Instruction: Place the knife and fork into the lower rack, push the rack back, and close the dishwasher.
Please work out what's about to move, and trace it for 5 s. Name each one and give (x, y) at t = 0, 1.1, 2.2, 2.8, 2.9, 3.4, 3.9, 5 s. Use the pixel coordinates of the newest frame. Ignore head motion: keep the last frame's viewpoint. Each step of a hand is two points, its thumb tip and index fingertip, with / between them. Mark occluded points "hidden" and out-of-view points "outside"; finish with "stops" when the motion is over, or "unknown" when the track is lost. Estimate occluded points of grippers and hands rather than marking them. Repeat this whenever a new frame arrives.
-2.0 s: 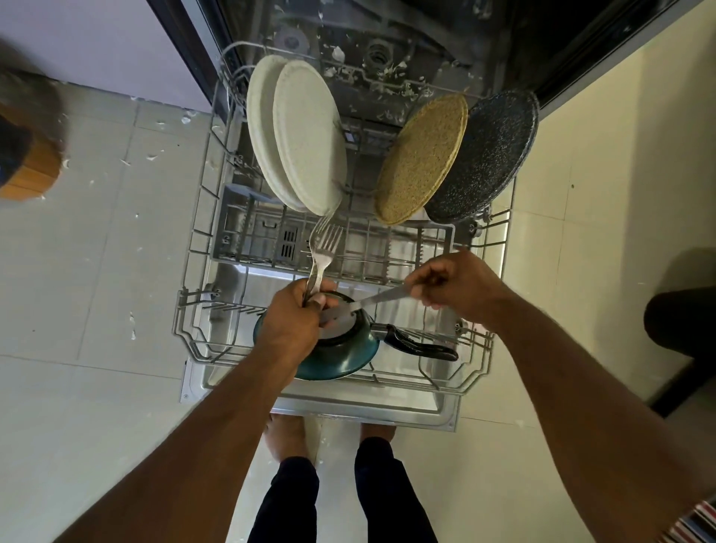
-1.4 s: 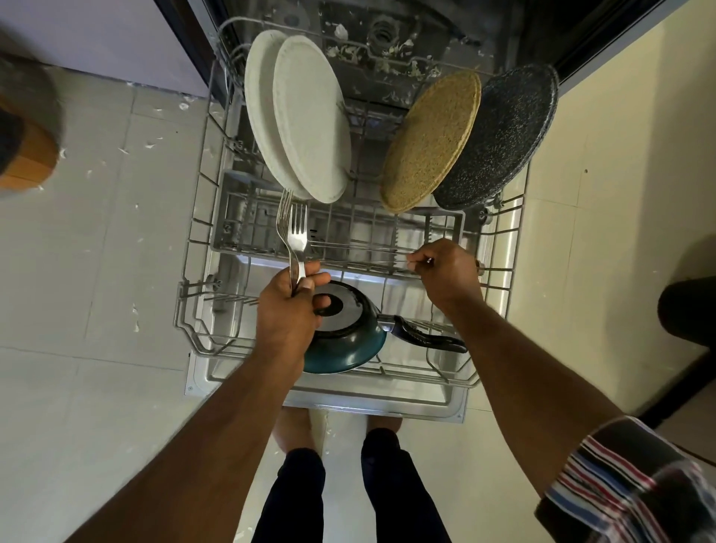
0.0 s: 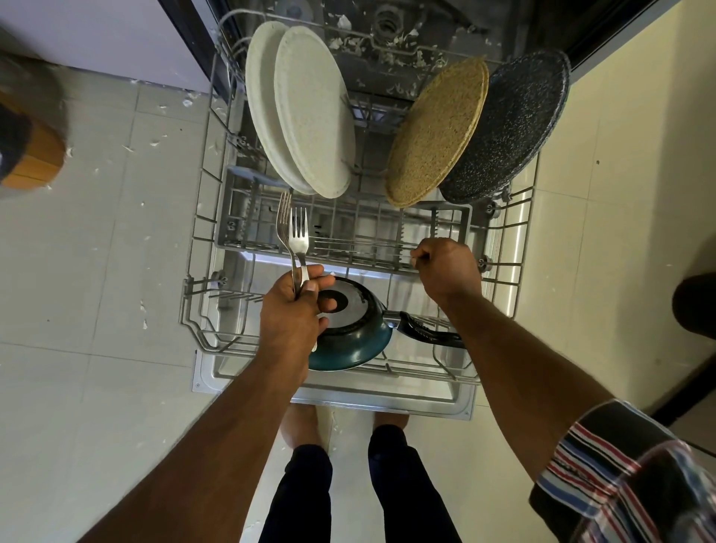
shiny steel fork: (302, 262) (374, 288) (366, 235) (366, 235) (366, 235) (366, 235) (366, 235) hidden
slim steel fork: (290, 250) (320, 255) (300, 256) (310, 260) (324, 264) (373, 268) (364, 219) (366, 231)
left hand: (310, 282)/(323, 270) (327, 281)/(345, 277) (311, 279)/(329, 274) (321, 279)/(335, 277) (329, 273)/(342, 282) (350, 283)/(356, 284) (317, 265)/(299, 246) (309, 271)/(304, 257)
right hand: (422, 255)/(412, 255) (413, 271)/(406, 252) (420, 236)/(411, 231) (436, 230)/(425, 216) (424, 226)/(420, 209) (412, 259)/(405, 246) (421, 222)/(416, 218) (425, 225)/(416, 216)

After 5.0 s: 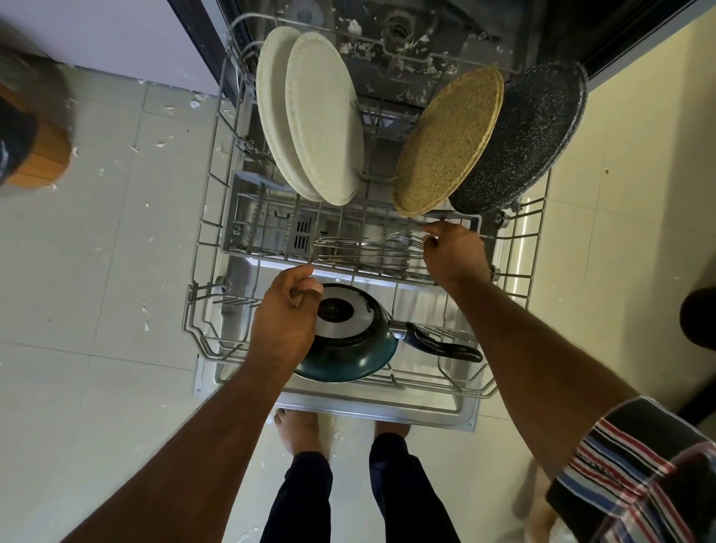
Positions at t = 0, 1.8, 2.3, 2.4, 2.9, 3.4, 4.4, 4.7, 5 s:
lower wire dishwasher rack: (365, 230) (367, 234) (372, 198) (374, 177) (390, 102) (406, 32) outside outside outside
left hand: (315, 280)/(310, 266) (302, 366)/(310, 364) (321, 351)/(322, 341) (320, 333)/(322, 323) (338, 240)/(340, 230) (356, 154)/(362, 143) (371, 113)/(362, 60) (372, 80)/(367, 25) (373, 55)/outside

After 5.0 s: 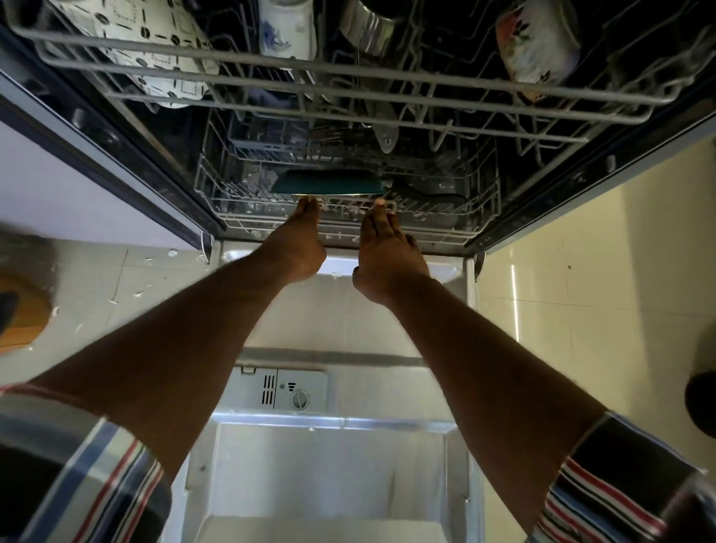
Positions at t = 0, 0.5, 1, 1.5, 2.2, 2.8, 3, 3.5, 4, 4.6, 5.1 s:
steel dishwasher door: (339, 406) (339, 406) (339, 406) (339, 406) (339, 406) (326, 418) (324, 439) outside outside outside outside
left hand: (313, 241)/(308, 193) (326, 283)/(316, 234) (307, 532)/(290, 482) outside outside outside outside outside outside unknown
right hand: (365, 265)/(371, 209) (366, 290)/(368, 232) (305, 537)/(344, 462) outside outside outside outside outside outside unknown

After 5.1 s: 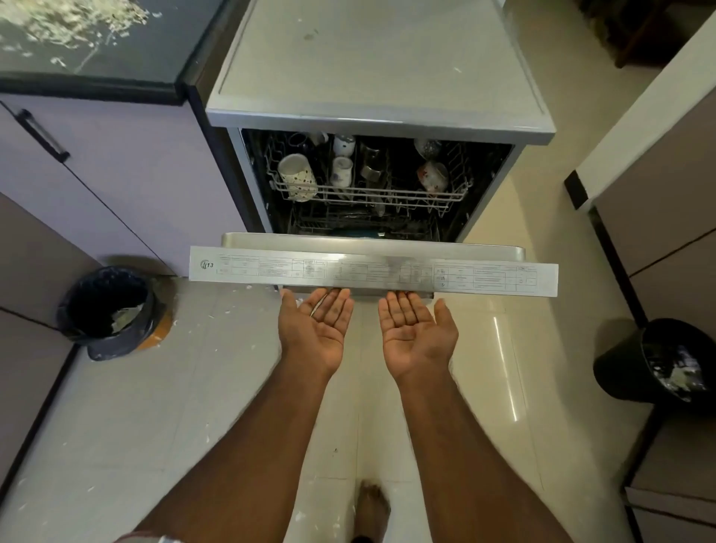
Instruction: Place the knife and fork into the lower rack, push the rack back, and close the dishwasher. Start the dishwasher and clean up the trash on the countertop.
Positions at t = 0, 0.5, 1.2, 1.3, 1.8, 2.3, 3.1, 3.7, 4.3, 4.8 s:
steel dishwasher door: (371, 274) (372, 241) (368, 213) (369, 210) (369, 208) (381, 212) stops
left hand: (292, 288)/(327, 289) (296, 211)/(331, 219) (303, 138)/(329, 157) (302, 132)/(330, 152) (303, 115)/(330, 141) (312, 113)/(334, 141) (267, 123)/(264, 133) (271, 10)/outside outside outside
right hand: (431, 301)/(402, 296) (431, 223)/(406, 227) (434, 134)/(407, 153) (434, 123)/(407, 143) (427, 112)/(409, 130) (417, 114)/(404, 130) (306, 140)/(331, 137) (280, 26)/outside outside outside

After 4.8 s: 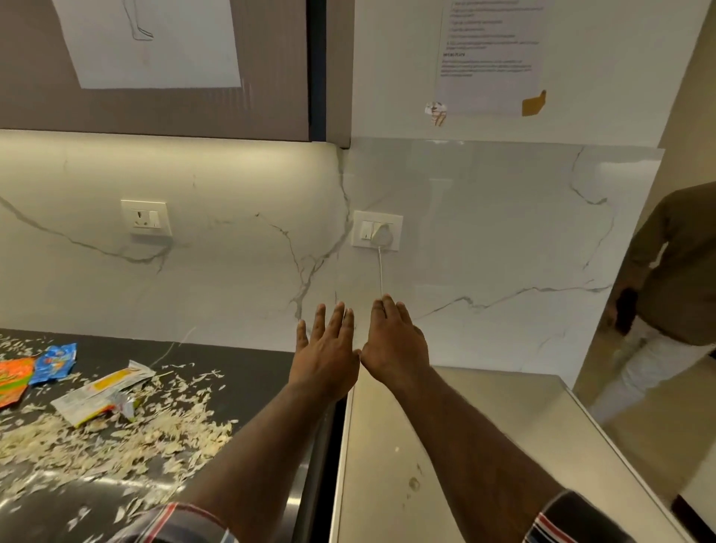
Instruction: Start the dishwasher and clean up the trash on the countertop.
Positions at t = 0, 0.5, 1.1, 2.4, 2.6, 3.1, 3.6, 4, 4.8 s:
left hand: (359, 344)/(347, 304) (358, 294)/(351, 264) (351, 275)/(344, 247) outside/(355, 532) outside outside outside outside outside
right hand: (354, 346)/(378, 294) (360, 288)/(364, 249) (351, 266)/(359, 236) outside/(393, 520) outside outside outside outside outside

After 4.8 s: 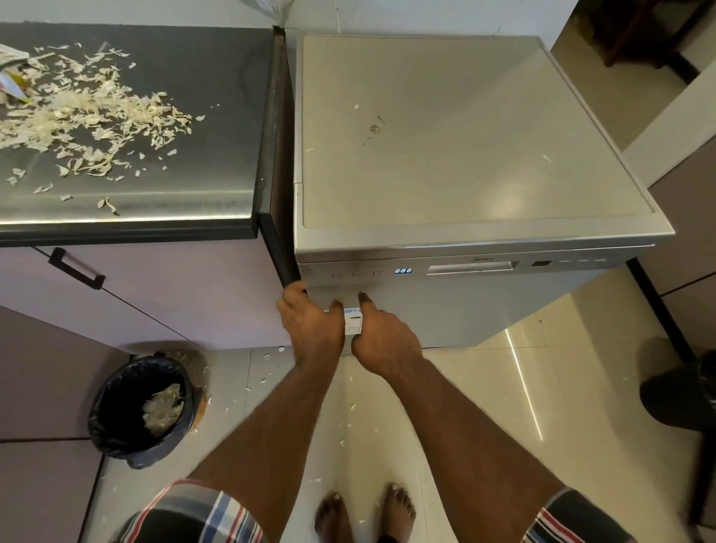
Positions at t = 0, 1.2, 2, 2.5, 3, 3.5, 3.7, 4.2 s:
left hand: (340, 300)/(305, 283) (373, 340)/(359, 275) (379, 344)/(361, 275) (379, 340)/(360, 273) (396, 346)/(373, 282) (492, 340)/(470, 283) (537, 342)/(517, 287) (570, 335)/(566, 284)
right hand: (349, 337)/(362, 291) (371, 333)/(381, 279) (371, 333)/(384, 283) (374, 332)/(385, 283) (389, 335)/(398, 283) (482, 330)/(497, 283) (530, 335)/(543, 287) (586, 324)/(598, 274)

